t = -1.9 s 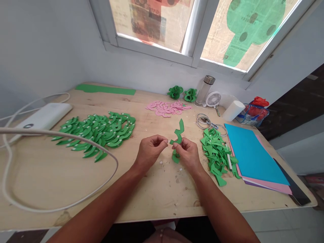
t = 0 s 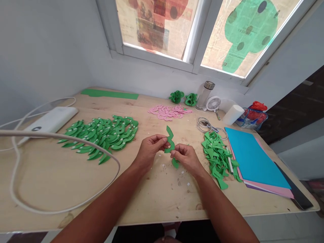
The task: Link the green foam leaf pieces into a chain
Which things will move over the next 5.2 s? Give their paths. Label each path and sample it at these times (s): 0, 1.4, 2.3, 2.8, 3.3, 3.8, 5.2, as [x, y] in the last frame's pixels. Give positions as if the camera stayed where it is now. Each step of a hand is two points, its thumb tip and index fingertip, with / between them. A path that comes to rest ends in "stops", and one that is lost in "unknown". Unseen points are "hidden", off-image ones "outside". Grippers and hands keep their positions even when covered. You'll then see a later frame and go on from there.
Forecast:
green foam leaf piece: [170, 140] [167, 139] [170, 145] [170, 145] [170, 148] stops
green foam leaf piece with white dots: [175, 163] [179, 149] [188, 139] [187, 140] [186, 142] [184, 142] [182, 142]
green foam leaf piece with white dots: hidden [172, 157] [183, 142] [182, 143] [182, 145] [181, 148] [180, 149]
left hand: [169, 139]/[168, 140] [166, 139]/[165, 139] [169, 142]/[167, 144] [170, 143]/[166, 144] [172, 145]/[168, 147] stops
right hand: [171, 152]/[172, 157] [186, 146]/[182, 140] [195, 137]/[196, 134] [194, 137]/[193, 134] [192, 137]/[192, 134] [190, 138]/[189, 135] [188, 142]/[184, 137]

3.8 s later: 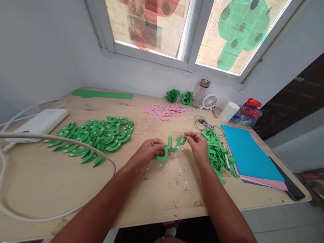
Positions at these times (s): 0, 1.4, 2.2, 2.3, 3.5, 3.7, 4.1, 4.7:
green foam leaf piece with white dots: [180, 140] [178, 141] [180, 135] [180, 136] [175, 155] [177, 157] [175, 155] [178, 152]
green foam leaf piece with white dots: [176, 147] [175, 148] [181, 154] stops
right hand: [187, 137]/[186, 134] [185, 141]/[181, 136] [188, 138]/[189, 132] [187, 139]/[188, 132] [178, 143]/[179, 133] [178, 143]/[179, 133] [179, 142]/[181, 133] [181, 141]/[181, 132]

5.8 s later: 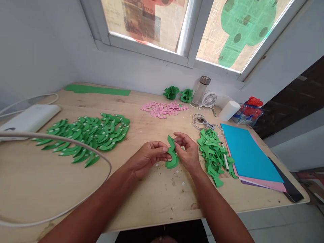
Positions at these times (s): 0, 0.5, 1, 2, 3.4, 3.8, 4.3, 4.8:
green foam leaf piece: [171, 152] [167, 146] [174, 168] [178, 163] [171, 155] [170, 155] [169, 147] [166, 144]
green foam leaf piece with white dots: [176, 154] [176, 159] [181, 160] [190, 152] [182, 138] [184, 140] [184, 134] [173, 142]
left hand: [170, 150]/[168, 150] [166, 146]/[164, 146] [173, 165]/[170, 165] [178, 159]/[175, 160] [170, 151]/[168, 153] [170, 151]/[168, 154] [167, 145]/[165, 147] [166, 143]/[163, 145]
right hand: [174, 145]/[174, 135] [174, 142]/[174, 135] [182, 136]/[176, 136] [214, 134]/[202, 133] [178, 146]/[178, 134] [178, 148]/[179, 138] [181, 140]/[182, 138] [174, 142]/[173, 148]

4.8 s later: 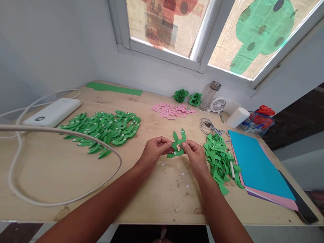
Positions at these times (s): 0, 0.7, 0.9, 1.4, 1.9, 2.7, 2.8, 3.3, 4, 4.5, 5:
right hand: [183, 144]/[181, 149] [180, 146]/[177, 149] [180, 147]/[177, 151] [178, 147]/[174, 150] [179, 146]/[176, 151] stops

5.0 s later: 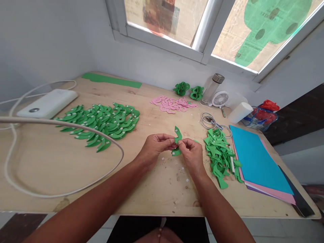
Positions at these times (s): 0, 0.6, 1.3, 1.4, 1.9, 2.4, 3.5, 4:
right hand: [179, 142]/[176, 147] [178, 142]/[174, 146] [177, 143]/[172, 145] [178, 142]/[173, 146] [178, 143]/[174, 148] [178, 143]/[175, 149] [182, 140]/[179, 139] [181, 141]/[179, 144]

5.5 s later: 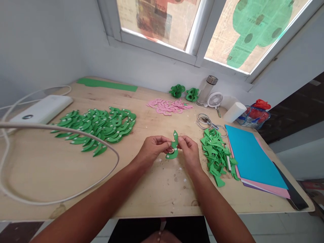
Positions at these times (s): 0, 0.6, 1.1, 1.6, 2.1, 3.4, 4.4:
green foam leaf piece: [174, 145] [176, 144] [173, 142] [173, 139] [178, 135] [180, 133] [175, 136]
green foam leaf piece with white dots: [175, 145] [176, 144] [173, 142] [173, 139] [178, 135] [180, 133] [175, 136]
left hand: [174, 145]/[173, 145] [174, 142]/[174, 145] [171, 140]/[169, 146] [170, 138]/[170, 143] [175, 144]/[175, 148] [178, 149]/[179, 141] [172, 138]/[172, 139]
right hand: [179, 139]/[176, 143] [177, 140]/[177, 144] [176, 141]/[174, 145] [176, 141]/[175, 146] [180, 139]/[179, 142] [183, 137]/[182, 140] [178, 140]/[176, 143]

